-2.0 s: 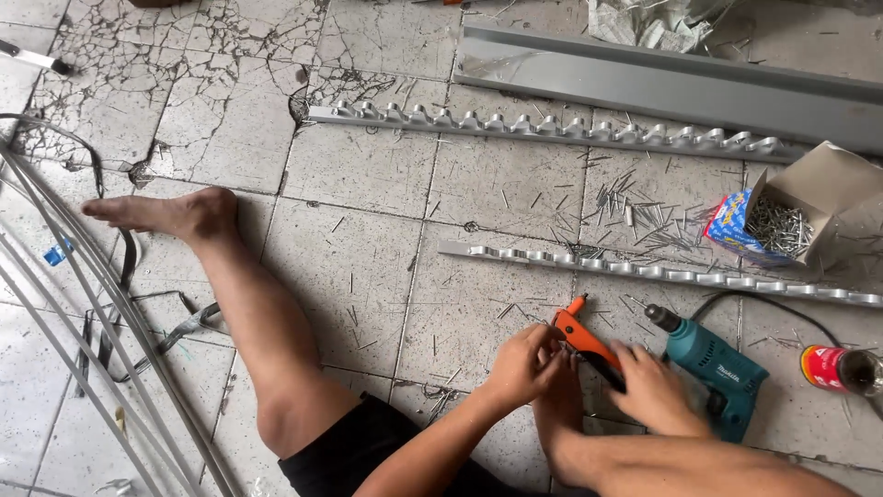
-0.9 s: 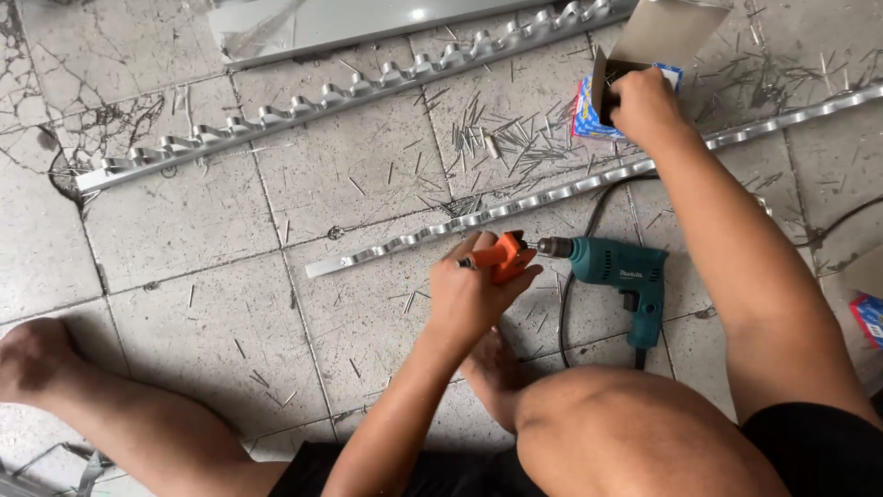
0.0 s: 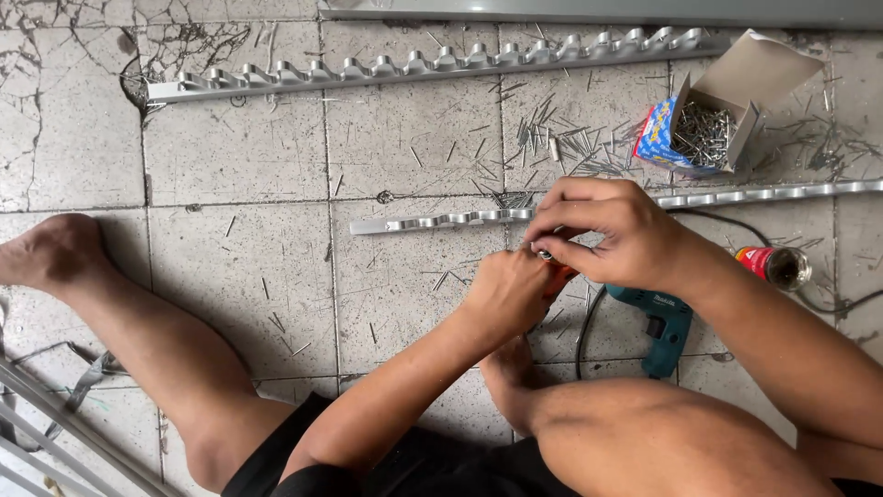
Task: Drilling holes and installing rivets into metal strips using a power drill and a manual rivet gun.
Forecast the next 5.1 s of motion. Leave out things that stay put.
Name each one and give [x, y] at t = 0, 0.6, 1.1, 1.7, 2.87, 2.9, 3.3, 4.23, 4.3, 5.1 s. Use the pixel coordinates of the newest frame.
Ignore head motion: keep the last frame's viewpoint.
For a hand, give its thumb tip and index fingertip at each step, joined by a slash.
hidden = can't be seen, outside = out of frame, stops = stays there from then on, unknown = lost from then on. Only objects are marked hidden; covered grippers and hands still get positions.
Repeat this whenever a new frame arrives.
orange and black rivet gun: [556, 279] [551, 275] [552, 277] [544, 222] [568, 275] [566, 275] [577, 273] [573, 267] [573, 268] [585, 264]
left hand: [542, 293]/[532, 277] [539, 287]/[525, 275] [539, 289]/[524, 270] [574, 211]/[540, 220] [497, 263]/[483, 236] [497, 265]/[484, 236] [498, 271]/[485, 235] [497, 271]/[482, 230] [497, 272]/[482, 230] [573, 215]/[585, 229]
right hand: [547, 231]/[531, 234] [526, 233]/[518, 238] [526, 228]/[518, 233] [539, 297]/[554, 280] [581, 299]/[577, 328] [577, 300]/[576, 329] [592, 290]/[594, 323] [584, 288]/[583, 320] [583, 288]/[586, 321] [582, 317]/[594, 324]

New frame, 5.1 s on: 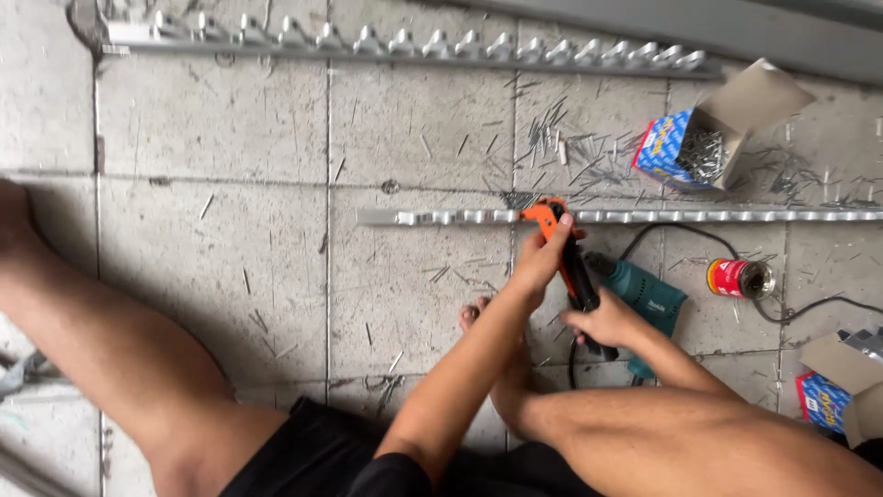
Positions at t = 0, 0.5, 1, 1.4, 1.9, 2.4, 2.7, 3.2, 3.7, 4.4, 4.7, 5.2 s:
orange and black rivet gun: [570, 265] [566, 264] [565, 267] [569, 262] [571, 268] [560, 268] [563, 268] [565, 275] [560, 278] [560, 272] [552, 274] [557, 283]
left hand: [565, 216]/[571, 230] [546, 209]/[562, 234] [544, 207]/[562, 231] [540, 213]/[558, 235] [540, 220]/[557, 242] [531, 220]/[555, 242] [531, 217]/[554, 242] [523, 226]/[545, 249] stops
right hand: [563, 318]/[574, 324] [565, 328]/[588, 330] [561, 328]/[580, 335] [607, 340]/[624, 337] [615, 342]/[637, 347] [568, 333]/[591, 341] [566, 340]/[590, 338] [608, 344]/[618, 347] [582, 359]/[610, 358] [604, 360]/[615, 352] [554, 335]/[581, 346] [554, 342]/[585, 351]

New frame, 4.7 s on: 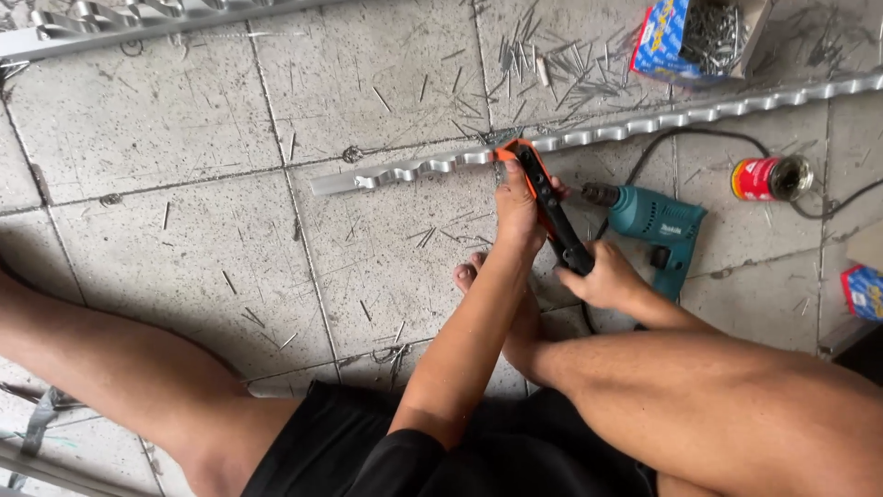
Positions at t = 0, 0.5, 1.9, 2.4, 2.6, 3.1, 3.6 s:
orange and black rivet gun: [549, 207] [555, 217] [562, 210] [562, 245] [573, 254] [561, 255] [561, 255]
teal power drill: [654, 221] [654, 221] [654, 221] [654, 221] [654, 221] [671, 211] [693, 191]
left hand: [507, 157]/[542, 180] [507, 157]/[543, 180] [543, 173]/[555, 179] [555, 261]/[525, 240] [485, 182]/[469, 136] [447, 171]/[445, 148] [448, 169]/[445, 146]
right hand: [560, 271]/[590, 278] [560, 278]/[594, 283] [616, 279]/[619, 270] [584, 265]/[587, 267] [512, 274]/[515, 270] [478, 282]/[471, 269] [481, 285]/[466, 273]

